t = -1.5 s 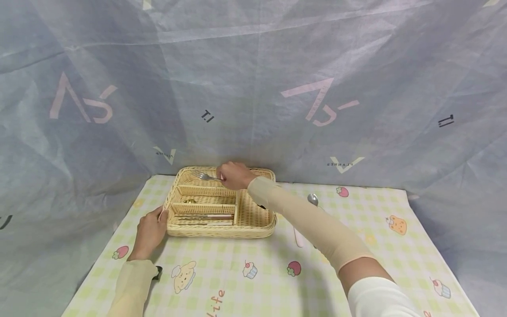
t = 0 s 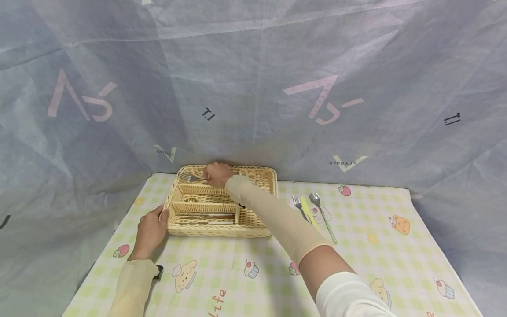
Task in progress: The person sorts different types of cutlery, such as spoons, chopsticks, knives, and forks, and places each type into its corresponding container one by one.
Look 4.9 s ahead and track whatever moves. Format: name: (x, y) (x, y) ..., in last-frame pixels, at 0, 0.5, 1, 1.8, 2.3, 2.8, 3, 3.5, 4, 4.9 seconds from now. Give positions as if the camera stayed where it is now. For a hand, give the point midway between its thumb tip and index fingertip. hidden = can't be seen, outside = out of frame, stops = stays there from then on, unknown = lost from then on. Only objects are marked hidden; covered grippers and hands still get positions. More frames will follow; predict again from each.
right hand: (206, 180) (215, 180) (213, 183) (212, 178) (230, 182) (268, 195) (286, 202) (324, 211) (326, 218) (327, 220)

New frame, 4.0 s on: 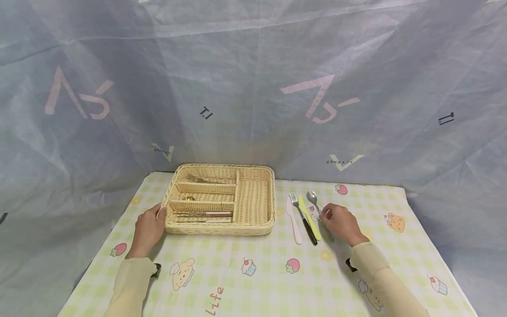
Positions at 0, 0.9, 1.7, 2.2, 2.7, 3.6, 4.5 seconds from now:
silver spoon: (320, 213) (321, 214) (325, 218) (329, 221) (331, 218) (320, 207) (272, 187)
right hand: (323, 216) (323, 218) (328, 222) (332, 224) (333, 221) (321, 210) (274, 192)

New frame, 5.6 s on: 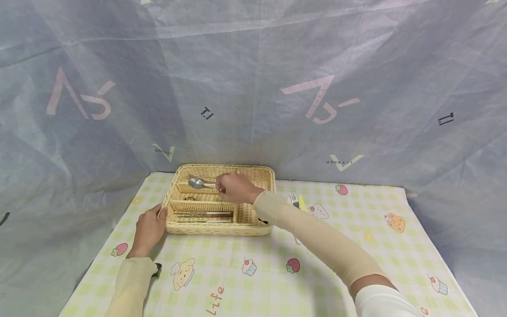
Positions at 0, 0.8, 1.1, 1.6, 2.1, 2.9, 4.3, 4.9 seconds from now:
silver spoon: (215, 185) (201, 188) (201, 191) (201, 196) stops
yellow plastic knife: (302, 203) (302, 203) (302, 203) (302, 203) (302, 203) (302, 203) (302, 203) (309, 216)
right hand: (219, 192) (207, 193) (208, 191) (204, 195) (204, 195) (255, 193) (311, 215) (311, 221)

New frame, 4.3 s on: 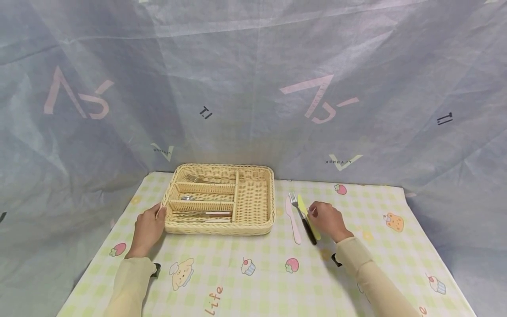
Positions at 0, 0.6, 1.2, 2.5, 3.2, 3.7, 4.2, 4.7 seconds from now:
yellow plastic knife: (307, 217) (308, 217) (312, 219) (326, 220) (304, 204) (272, 192) (258, 194) (253, 200)
right hand: (310, 214) (310, 220) (315, 223) (327, 224) (306, 206) (277, 198) (261, 198) (252, 201)

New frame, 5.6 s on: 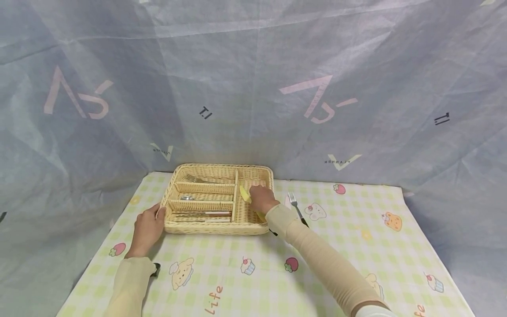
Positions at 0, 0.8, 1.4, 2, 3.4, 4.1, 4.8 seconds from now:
black-handled fork: (301, 216) (301, 216) (301, 216) (305, 217) (315, 226) (311, 212) (272, 190)
right hand: (254, 204) (271, 199) (303, 216) (306, 219) (315, 230) (311, 216) (274, 193)

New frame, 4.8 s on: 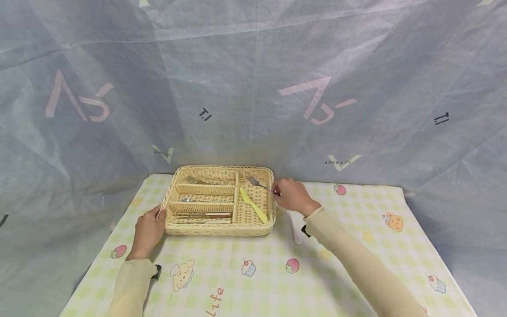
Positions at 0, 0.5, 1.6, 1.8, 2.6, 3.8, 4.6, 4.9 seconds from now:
black-handled fork: (272, 191) (241, 184) (206, 176) (205, 179) (208, 182) stops
right hand: (274, 195) (250, 187) (210, 176) (209, 176) (208, 179) (282, 213) (295, 221) (294, 224)

